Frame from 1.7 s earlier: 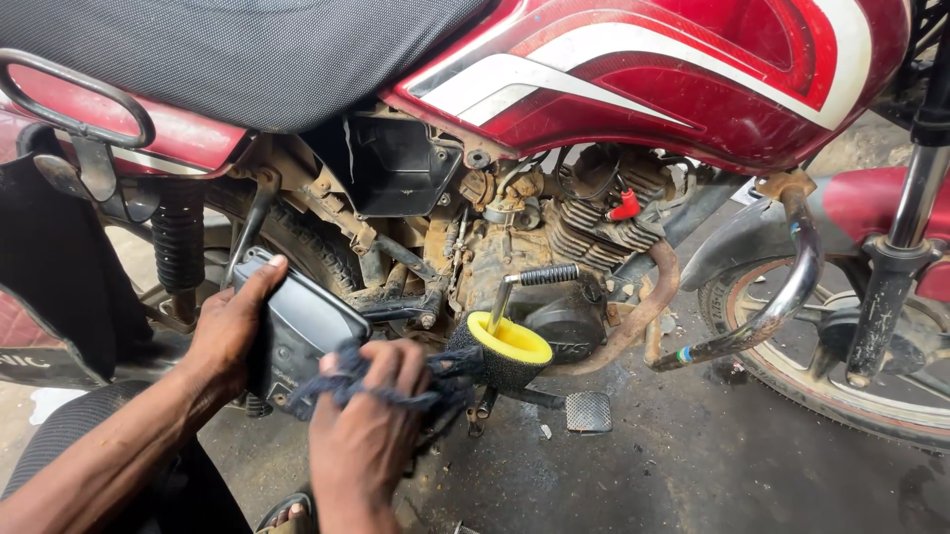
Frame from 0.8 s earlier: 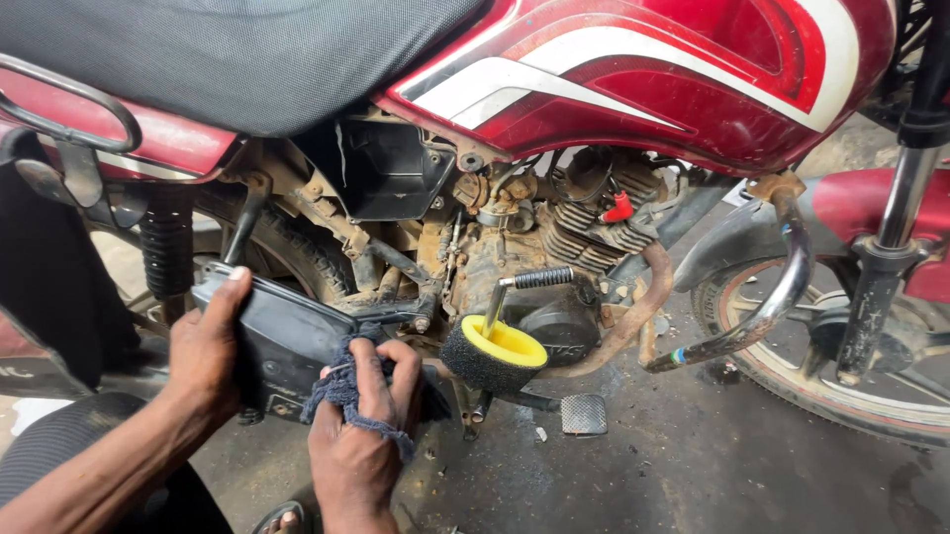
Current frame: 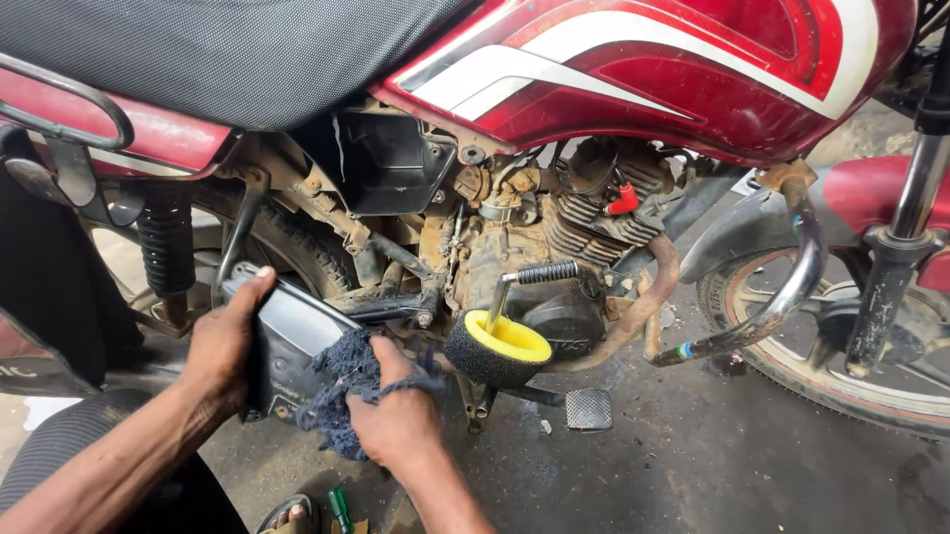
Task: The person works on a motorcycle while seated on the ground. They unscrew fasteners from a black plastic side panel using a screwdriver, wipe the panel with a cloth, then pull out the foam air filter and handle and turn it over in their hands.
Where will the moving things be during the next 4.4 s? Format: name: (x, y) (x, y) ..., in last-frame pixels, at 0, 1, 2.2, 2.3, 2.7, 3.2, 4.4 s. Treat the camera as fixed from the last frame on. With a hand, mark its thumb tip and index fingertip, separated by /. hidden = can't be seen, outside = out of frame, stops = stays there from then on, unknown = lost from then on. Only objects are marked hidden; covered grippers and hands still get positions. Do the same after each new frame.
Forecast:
black plastic side panel: (297, 349) (275, 299) (338, 310) (343, 313) (287, 281) (327, 294) (310, 337)
dark blue cloth: (349, 386) (373, 416) (366, 325) (382, 327) (378, 357) (337, 322) (368, 317)
left hand: (262, 274)/(277, 304) (203, 264)/(258, 281) (268, 302)/(326, 314) (266, 293)/(316, 305) (225, 281)/(277, 289) (268, 297)/(328, 309) (246, 298)/(289, 315)
right hand: (354, 397)/(377, 339) (388, 409)/(385, 370) (335, 311)/(370, 324) (353, 313)/(381, 327) (352, 375)/(385, 326) (327, 343)/(348, 325) (360, 348)/(366, 352)

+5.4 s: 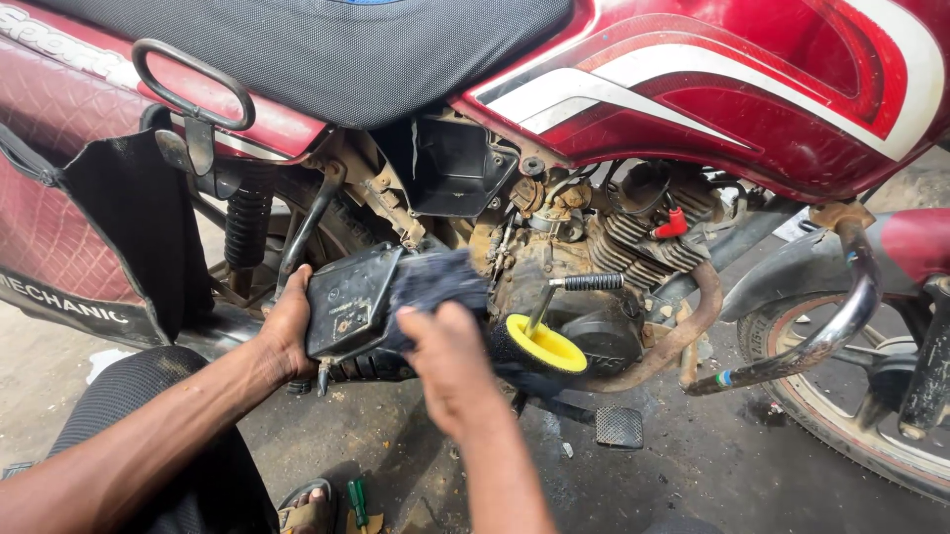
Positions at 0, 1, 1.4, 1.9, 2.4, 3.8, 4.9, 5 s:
black plastic side panel: (353, 303) (366, 339) (306, 262) (382, 350) (342, 339) hidden hidden hidden
dark blue cloth: (438, 289) (454, 309) (388, 483) hidden hidden hidden hidden hidden
black and yellow foam air filter: (537, 355) (537, 355) (537, 355) (529, 352) (651, 279) (590, 279) (461, 316) (457, 309)
left hand: (307, 269)/(348, 286) (326, 264)/(345, 296) (233, 207)/(282, 219) (358, 352)/(348, 339) (297, 244)/(293, 265) outside/(509, 507) (388, 397)/(405, 298) (390, 385)/(399, 288)
right hand: (402, 312)/(400, 304) (424, 323)/(434, 349) (425, 461)/(432, 457) (544, 379)/(566, 341) (676, 250)/(669, 259) (592, 279)/(607, 237) (443, 299)/(451, 309) (433, 302)/(456, 316)

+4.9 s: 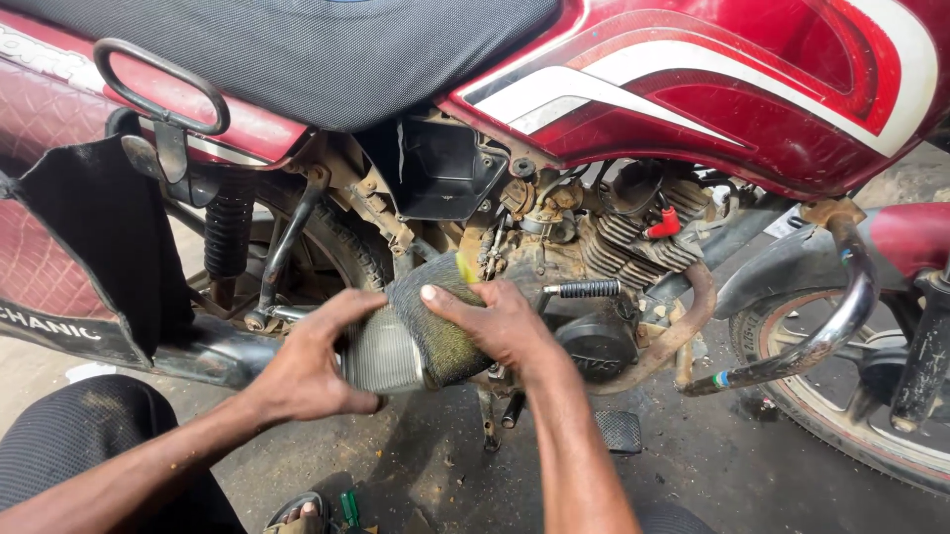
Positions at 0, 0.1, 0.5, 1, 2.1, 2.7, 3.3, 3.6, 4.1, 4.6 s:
black and yellow foam air filter: (442, 317) (438, 311) (403, 238) (400, 280) (403, 306) (441, 327) (428, 297) (421, 302) (431, 301) (436, 305)
metal mesh filter cage: (380, 353) (379, 345) (348, 287) (344, 346) (333, 355) (376, 362) (377, 341) (373, 347) (372, 281) (381, 296)
left hand: (372, 400)/(388, 298) (374, 388)/(382, 289) (385, 326)/(325, 218) (353, 293)/(377, 256) (357, 277)/(385, 311) (395, 294)/(404, 302) (395, 276)/(395, 267) (397, 291)/(384, 261) (390, 273)/(397, 292) (395, 259)/(410, 292)
right hand: (426, 300)/(436, 309) (416, 303)/(440, 316) (378, 309)/(400, 260) (390, 325)/(415, 274) (372, 377)/(407, 315) (413, 360)/(430, 336) (403, 330)/(438, 276) (396, 330)/(452, 290) (402, 316)/(409, 309) (444, 262)/(447, 293)

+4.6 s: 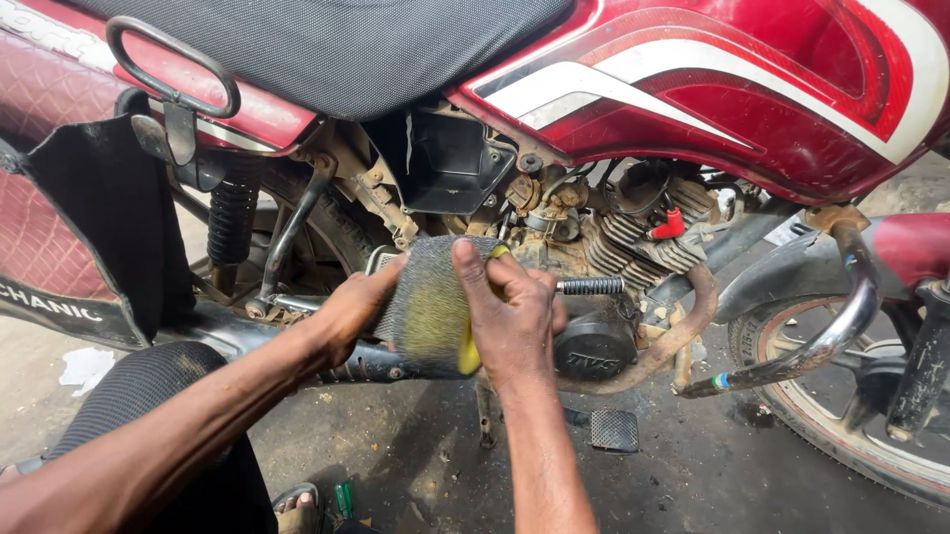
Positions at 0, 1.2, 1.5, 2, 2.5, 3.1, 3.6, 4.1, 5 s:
black and yellow foam air filter: (442, 304) (423, 276) (398, 277) (404, 311) (398, 279) (399, 268) (372, 275) (420, 335) (436, 288)
metal mesh filter cage: (386, 294) (354, 268) (336, 270) (341, 288) (338, 274) (359, 312) (308, 270) (380, 334) (395, 328)
left hand: (402, 257)/(415, 291) (369, 246)/(391, 256) (361, 232)/(372, 249) (369, 271)/(366, 272) (365, 265)/(346, 255) (333, 250)/(369, 255) (327, 252)/(323, 256) (400, 334)/(373, 304) (359, 298)/(362, 271)
right hand: (453, 261)/(454, 293) (393, 315)/(415, 305) (365, 318)/(367, 300) (434, 283)/(438, 285) (415, 257)/(417, 252) (388, 293)/(421, 278) (355, 307)/(375, 301) (417, 283)/(429, 301) (446, 249)/(483, 236)

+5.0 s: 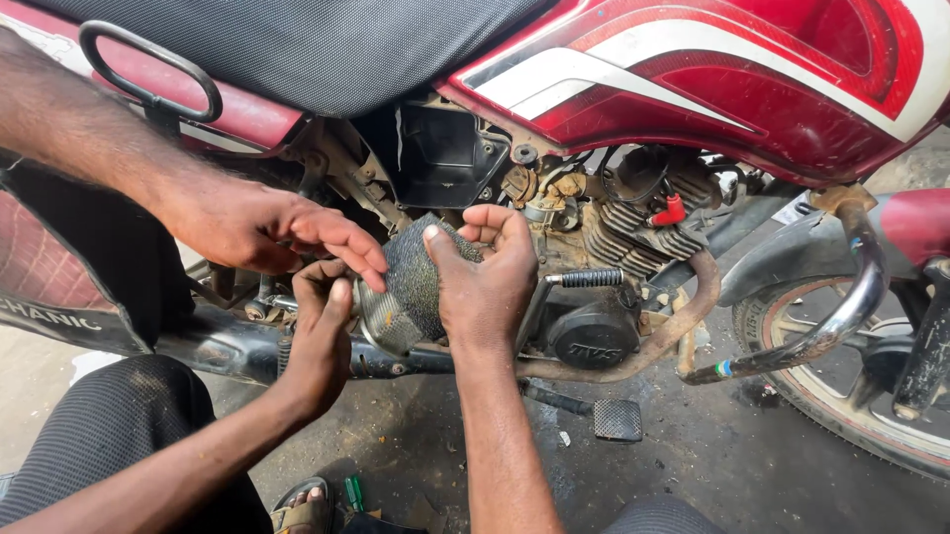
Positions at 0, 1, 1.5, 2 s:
black and yellow foam air filter: (423, 274) (329, 210) (354, 247) (390, 287)
metal mesh filter cage: (383, 317) (264, 273) (301, 281) (334, 299)
left hand: (341, 289)/(347, 260) (244, 220)/(280, 221) (293, 236)/(312, 238) (338, 284)/(336, 251)
right hand: (431, 233)/(469, 218) (265, 293)/(285, 225) (333, 308)/(388, 297) (363, 310)/(409, 306)

